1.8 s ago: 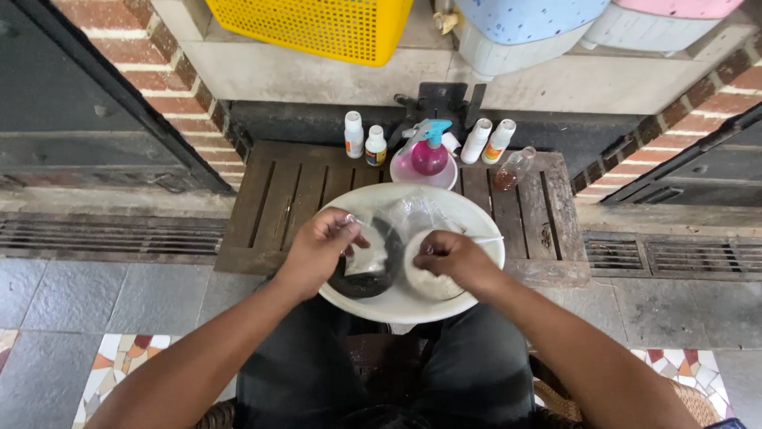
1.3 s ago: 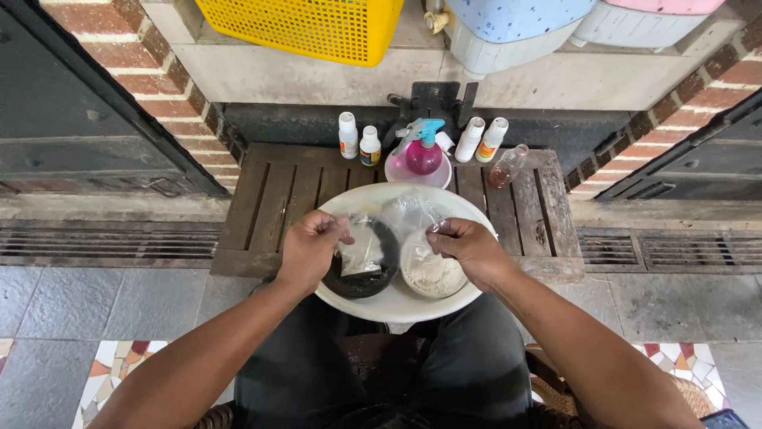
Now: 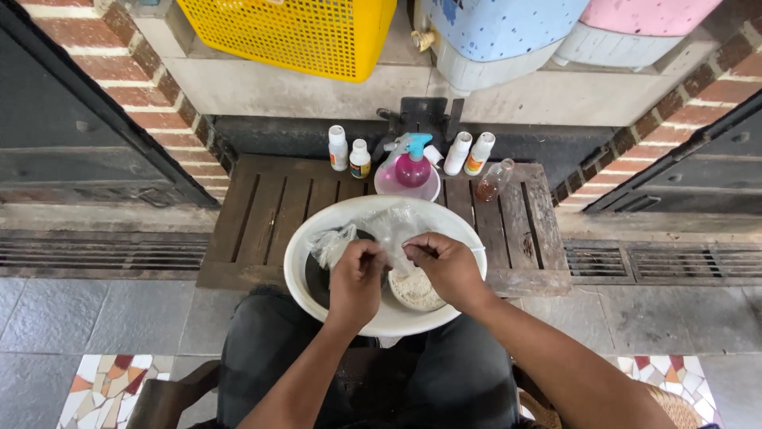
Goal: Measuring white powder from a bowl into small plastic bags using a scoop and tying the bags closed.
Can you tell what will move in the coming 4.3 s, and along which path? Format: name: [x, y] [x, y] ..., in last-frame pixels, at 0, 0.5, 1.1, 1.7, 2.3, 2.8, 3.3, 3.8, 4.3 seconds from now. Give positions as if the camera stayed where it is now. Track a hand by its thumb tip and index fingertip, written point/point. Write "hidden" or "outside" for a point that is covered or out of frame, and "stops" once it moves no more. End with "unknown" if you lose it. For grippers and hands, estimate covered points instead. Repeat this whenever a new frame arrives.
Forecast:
small clear plastic bag: [393, 248] [381, 251] [314, 246] [283, 223] [343, 273] [347, 271] [347, 272] [349, 261] [384, 267]
small clear plastic bag: [396, 229] [407, 223] [418, 221] [388, 220] stops
left hand: [380, 254]/[380, 252] [360, 254]/[363, 254] [282, 245]/[295, 248] [250, 243]/[260, 242] [321, 305]/[325, 299] [328, 310]/[328, 319] [334, 310]/[333, 323] [337, 296]/[342, 306] [383, 241]/[385, 237]
right hand: [409, 247]/[404, 245] [424, 243]/[420, 239] [469, 216]/[462, 214] [415, 194]/[406, 192] [365, 228]/[364, 234] [344, 229]/[345, 228] [336, 232]/[343, 238] [362, 213]/[342, 201] [397, 255]/[388, 248]

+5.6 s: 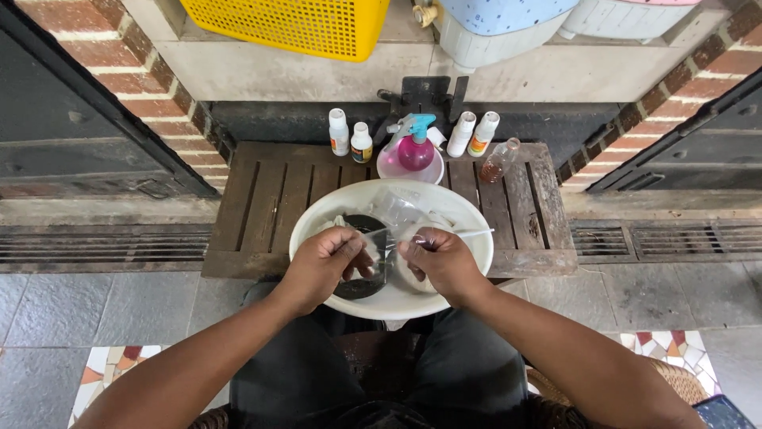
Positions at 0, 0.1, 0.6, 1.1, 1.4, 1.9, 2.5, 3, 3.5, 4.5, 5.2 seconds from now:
small clear plastic bag: [383, 254] [383, 255] [389, 248] [387, 250] [397, 239] [417, 239] [411, 239] [407, 248] [412, 252] stops
left hand: [357, 242]/[366, 247] [356, 241]/[366, 249] [379, 254]/[380, 253] [379, 257]/[372, 259] [358, 242]/[354, 249] [349, 227]/[329, 207] [426, 259]/[414, 191] [417, 256]/[411, 232] [410, 241]/[406, 249] [409, 231]/[410, 246] [402, 226]/[398, 245]
right hand: [399, 243]/[411, 262] [405, 235]/[407, 262] [404, 241]/[423, 223] [390, 257]/[387, 259] [435, 221]/[428, 219] [434, 220]/[430, 224] [417, 237]/[423, 255] [426, 239]/[421, 250] [419, 246]/[422, 248] [426, 230]/[426, 245] [431, 228]/[427, 244]

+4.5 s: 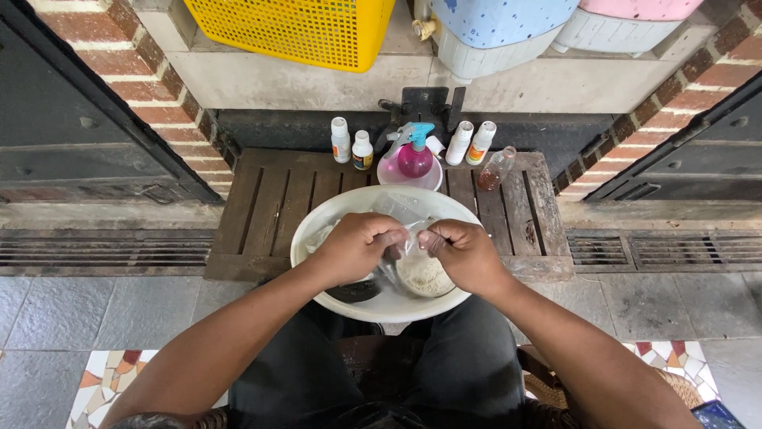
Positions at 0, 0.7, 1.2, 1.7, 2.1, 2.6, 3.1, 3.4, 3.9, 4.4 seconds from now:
left hand: [404, 232]/[405, 246] [397, 227]/[394, 245] [403, 229]/[396, 254] [407, 233]/[397, 258] [408, 232]/[388, 251] [403, 230]/[406, 240] [408, 244]/[406, 228] [405, 245]/[409, 239] [404, 243]/[409, 233] [409, 265]/[407, 259]
right hand: [420, 231]/[421, 246] [426, 229]/[422, 244] [418, 231]/[419, 235] [413, 242]/[410, 244] [411, 246]/[408, 246] [420, 236]/[426, 259] [420, 235]/[418, 250] [415, 240]/[419, 246] [420, 236]/[422, 254] [436, 230]/[436, 249]

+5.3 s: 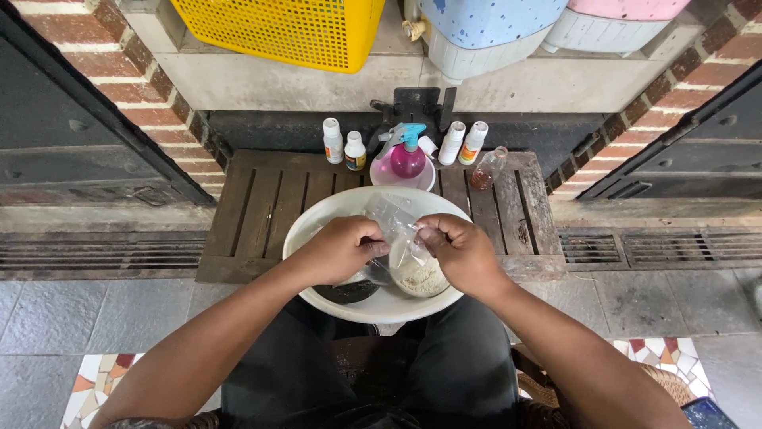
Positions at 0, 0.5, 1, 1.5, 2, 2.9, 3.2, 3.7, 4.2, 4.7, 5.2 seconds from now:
small clear plastic bag: [402, 249] [398, 251] [398, 257] [406, 252] [381, 216] [379, 242] [377, 250] [372, 267] [371, 267] [373, 284] [364, 278]
left hand: [387, 249]/[380, 252] [398, 247]/[399, 240] [396, 237]/[402, 245] [402, 231]/[407, 230] [367, 193]/[375, 207] [368, 212]/[366, 231] [352, 214]/[367, 243] [351, 213]/[353, 246] [363, 223]/[353, 256] [369, 226]/[355, 259] [331, 210]/[356, 248]
right hand: [424, 224]/[415, 228] [404, 245]/[404, 242] [404, 244]/[402, 244] [418, 227]/[413, 230] [388, 198]/[388, 200] [389, 208]/[383, 222] [400, 212]/[393, 249] [388, 213]/[384, 240] [386, 214]/[366, 213] [373, 234]/[368, 242] [383, 226]/[381, 235]

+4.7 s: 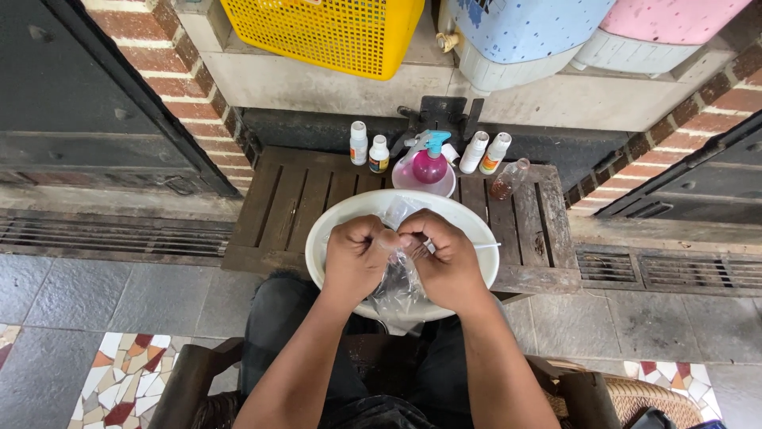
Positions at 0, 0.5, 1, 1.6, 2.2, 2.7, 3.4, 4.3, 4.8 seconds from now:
small clear plastic bag: [399, 280] [393, 273] [393, 265] [417, 275] [414, 287] [420, 283] [432, 276] [414, 251] [402, 225]
left hand: [399, 226]/[383, 256] [367, 207]/[387, 245] [366, 215]/[378, 245] [386, 227]/[395, 257] [396, 248]/[400, 264] [409, 251]/[415, 272] [416, 241]/[414, 263] [402, 220]/[409, 255] [392, 214]/[406, 210]
right hand: [402, 234]/[397, 241] [413, 226]/[410, 235] [424, 233]/[416, 246] [426, 260]/[420, 265] [446, 264]/[439, 270] [434, 273]/[417, 269] [456, 271]/[454, 288] [431, 255]/[428, 270] [422, 246]/[409, 243]

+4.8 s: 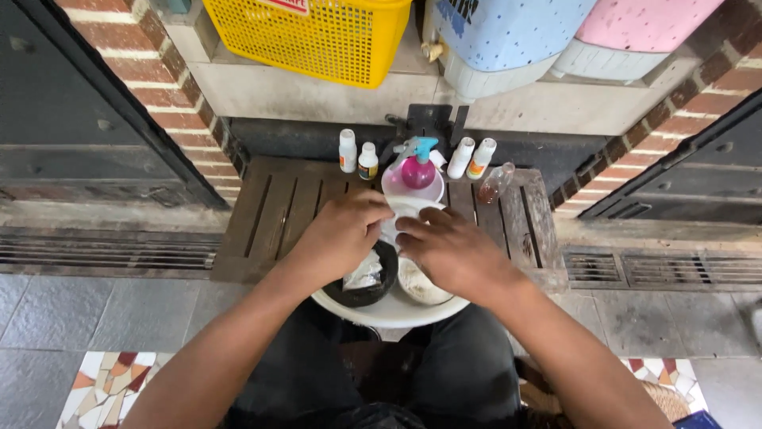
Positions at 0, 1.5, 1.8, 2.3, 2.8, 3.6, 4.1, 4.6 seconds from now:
small clear plastic bag: [393, 229] [379, 254] [377, 248] [378, 250] [380, 250] [384, 255] [386, 255] [419, 249]
left hand: [383, 218]/[397, 214] [365, 257]/[373, 245] [362, 251]/[371, 240] [364, 256]/[375, 242] [366, 257]/[378, 243] [370, 262]/[384, 247] [376, 255]/[385, 243] [405, 245]/[409, 234]
right hand: [413, 249]/[400, 247] [454, 251]/[451, 243] [461, 255]/[458, 252] [463, 246]/[452, 244] [459, 250]/[452, 251] [453, 253]/[447, 254] [465, 241]/[460, 244] [464, 237]/[461, 240]

